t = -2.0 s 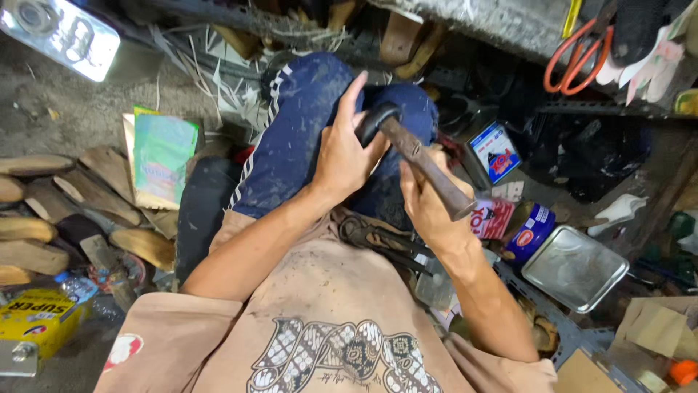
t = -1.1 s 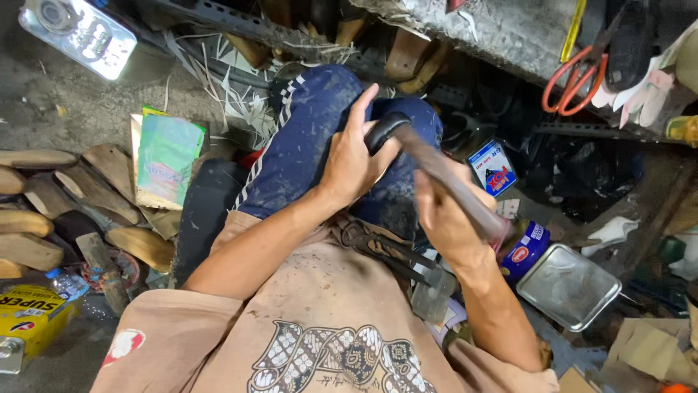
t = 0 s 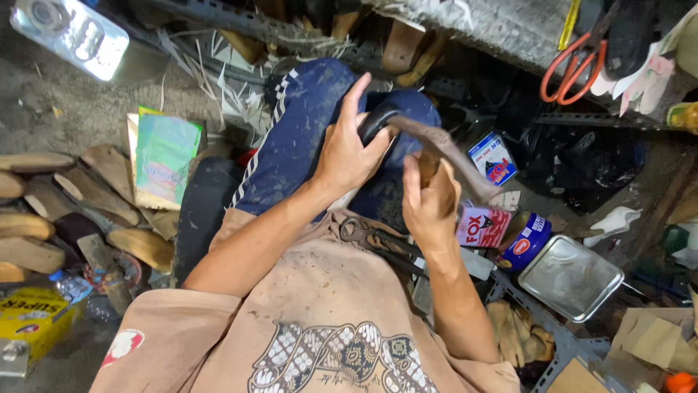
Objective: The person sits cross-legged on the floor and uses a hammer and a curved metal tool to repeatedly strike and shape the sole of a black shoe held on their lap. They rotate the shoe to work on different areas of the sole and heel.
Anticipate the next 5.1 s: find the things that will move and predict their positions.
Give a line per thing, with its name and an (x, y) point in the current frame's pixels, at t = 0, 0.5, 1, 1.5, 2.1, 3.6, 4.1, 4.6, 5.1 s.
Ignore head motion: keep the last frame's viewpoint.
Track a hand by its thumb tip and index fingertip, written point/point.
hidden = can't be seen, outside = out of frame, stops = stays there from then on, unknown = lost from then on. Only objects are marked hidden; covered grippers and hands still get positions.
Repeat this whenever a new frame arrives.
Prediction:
wooden-handled cobbler's hammer: (438, 153) (422, 176) (491, 178) (635, 259) (514, 206) (490, 218) (508, 215) (458, 204) (540, 201)
black shoe on a wooden last: (371, 131) (378, 132) (361, 173) (358, 165) (357, 175) (390, 157) (376, 173) (359, 171) (371, 173)
left hand: (391, 131)/(367, 74) (392, 136)/(366, 77) (433, 158)/(442, 113) (394, 185)/(396, 126) (386, 191)/(396, 139) (402, 179)/(410, 127) (433, 184)/(417, 154) (415, 183)/(410, 153) (426, 187)/(414, 161)
right hand: (411, 153)/(417, 162) (399, 173)/(408, 168) (477, 187)/(486, 160) (535, 261)/(591, 240) (481, 198)/(485, 186) (469, 218)/(464, 234) (490, 217)/(480, 219) (449, 198)/(455, 199) (499, 182)/(504, 185)

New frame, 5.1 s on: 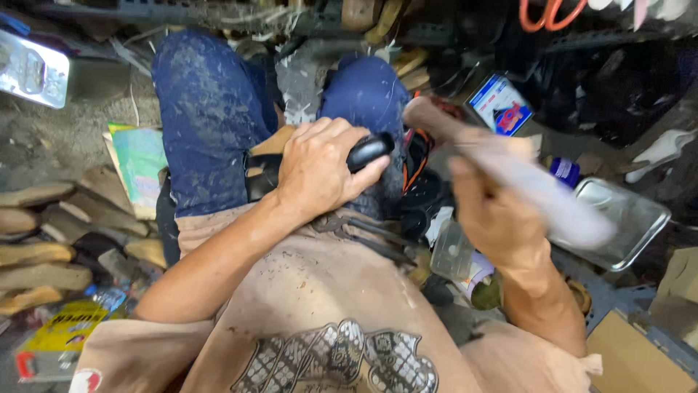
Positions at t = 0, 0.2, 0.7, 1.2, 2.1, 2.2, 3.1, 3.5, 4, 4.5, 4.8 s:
wooden-handled cobbler's hammer: (502, 169) (469, 162) (468, 161) (455, 167) (505, 210) (449, 180) (518, 142) (487, 143) (483, 134) (503, 218) (471, 299)
black shoe on a wooden last: (318, 162) (321, 161) (329, 161) (332, 165) (338, 163) (334, 164) (338, 161) (337, 160) (354, 163) (345, 217) (332, 213)
left hand: (383, 166)/(367, 138) (385, 165)/(370, 140) (384, 171)/(374, 146) (384, 168)/(381, 146) (390, 178)/(382, 149) (389, 167)/(379, 149) (398, 167)/(382, 145) (395, 167)/(382, 146) (393, 175)/(382, 150) (378, 244)/(381, 200) (355, 234)/(366, 199)
right hand: (449, 153)/(459, 154) (453, 158)/(462, 158) (431, 166)/(439, 162) (431, 171)/(420, 148) (458, 194)/(463, 188) (438, 173)/(441, 179) (473, 145)/(475, 121) (466, 142)/(474, 159) (455, 143)/(457, 184) (469, 212)/(479, 227) (418, 267)/(428, 270)

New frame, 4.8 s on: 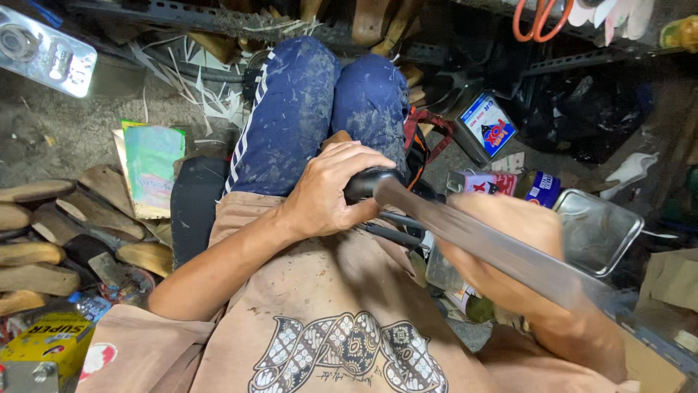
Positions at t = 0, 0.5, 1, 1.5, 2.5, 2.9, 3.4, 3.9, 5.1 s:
wooden-handled cobbler's hammer: (491, 246) (457, 193) (455, 167) (441, 183) (414, 197) (419, 168) (485, 183) (512, 159) (503, 157)
black shoe on a wooden last: (360, 180) (337, 177) (313, 172) (302, 169) (287, 170) (290, 170) (351, 161) (351, 157) (355, 155)
left hand: (381, 200)/(391, 167) (366, 193)/(368, 162) (337, 191)/(338, 151) (321, 185)/(326, 152) (301, 186)/(304, 154) (290, 187)/(291, 156) (400, 179)/(393, 145) (401, 176)/(396, 148) (403, 171)/(396, 149)
right hand: (442, 221)/(450, 225) (420, 201)/(420, 179) (428, 167)/(429, 209) (398, 191)/(396, 170) (378, 195)/(391, 224) (390, 170)/(390, 213) (465, 189)/(459, 187) (485, 157)/(476, 164) (469, 163)/(467, 192)

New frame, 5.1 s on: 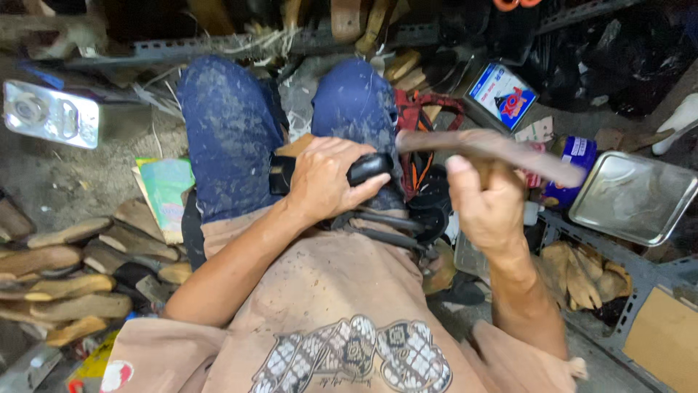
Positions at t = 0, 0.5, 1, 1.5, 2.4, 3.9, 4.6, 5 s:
wooden-handled cobbler's hammer: (487, 151) (435, 169) (422, 240) (387, 191) (267, 243) (316, 219) (223, 190) (309, 153)
black shoe on a wooden last: (333, 169) (319, 206) (312, 205) (269, 214) (244, 213) (228, 206) (216, 195) (230, 191)
left hand: (384, 179)/(375, 155) (345, 222)/(345, 185) (330, 216)/(329, 188) (281, 224)/(287, 192) (258, 223)/(265, 193) (225, 223)/(237, 188) (199, 199)/(216, 172) (188, 205)/(198, 178)
right hand: (451, 162)/(454, 193) (418, 167)/(430, 202) (384, 219)/(386, 207) (363, 192)/(361, 166) (282, 234)/(260, 223) (326, 209)/(333, 212) (232, 198)/(223, 182) (304, 168)/(311, 154)

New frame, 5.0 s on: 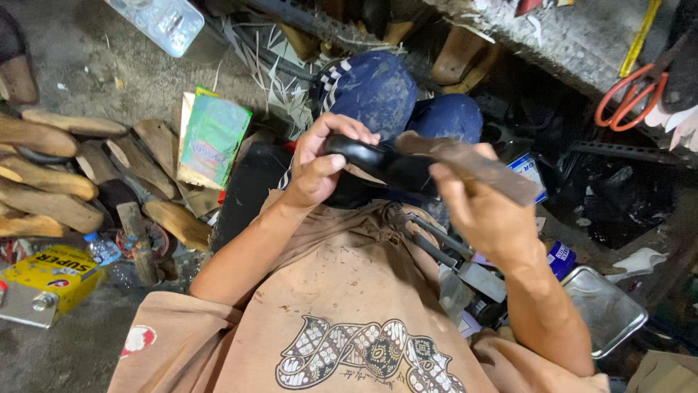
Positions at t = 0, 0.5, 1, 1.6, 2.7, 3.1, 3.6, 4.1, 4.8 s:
wooden-handled cobbler's hammer: (467, 164) (601, 47) (584, 77) stops
black shoe on a wooden last: (382, 164) (425, 179) (415, 182) (414, 183) (461, 168) (488, 156) (468, 134) (428, 221) (384, 161)
dark metal pincers: (425, 235) (425, 235) (425, 235) (449, 248) (486, 259) (488, 240) (469, 201) (446, 274) (425, 256)
left hand: (342, 158)/(354, 139) (399, 209)/(397, 169) (417, 139)/(420, 133) (463, 147)/(458, 119) (461, 218)/(479, 122) (488, 196)/(501, 108) (470, 176)/(487, 89) (425, 252)/(428, 177) (400, 178)/(409, 148)
right hand: (439, 172)/(441, 163) (596, 56)/(616, 33) (452, 170)/(455, 154) (416, 239)/(427, 228) (453, 256)/(440, 244) (452, 249)/(458, 215) (445, 215)/(452, 188) (455, 255)/(454, 248) (467, 7)/outside

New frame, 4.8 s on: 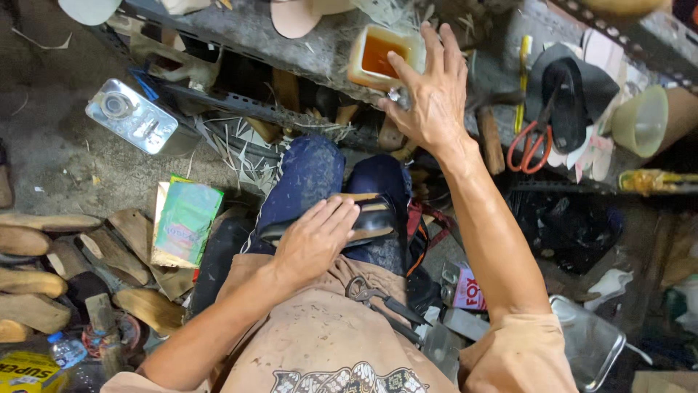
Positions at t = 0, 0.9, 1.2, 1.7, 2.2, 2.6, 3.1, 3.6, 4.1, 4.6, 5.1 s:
black shoe on a wooden last: (338, 222) (363, 169) (401, 145) (436, 151) (441, 159) (450, 179) (401, 249) (383, 256) (388, 256) (383, 251) (386, 249)
left hand: (353, 234)/(357, 208) (338, 158)/(317, 112) (418, 82)/(405, 55) (472, 83)/(468, 90) (475, 88)/(465, 96) (474, 139)/(469, 107) (375, 287)/(366, 263) (357, 305)/(342, 292) (362, 296)/(346, 278) (354, 275)/(332, 257) (362, 272)/(341, 251)
right hand: (382, 100)/(392, 54) (404, 105)/(420, 115) (455, 171)/(447, 164) (466, 183)/(446, 171) (455, 206)/(442, 201) (445, 231)/(438, 211) (424, 262)/(423, 240) (388, 299)/(389, 269) (418, 293)/(415, 266) (401, 271)/(407, 237) (401, 269)/(409, 234)

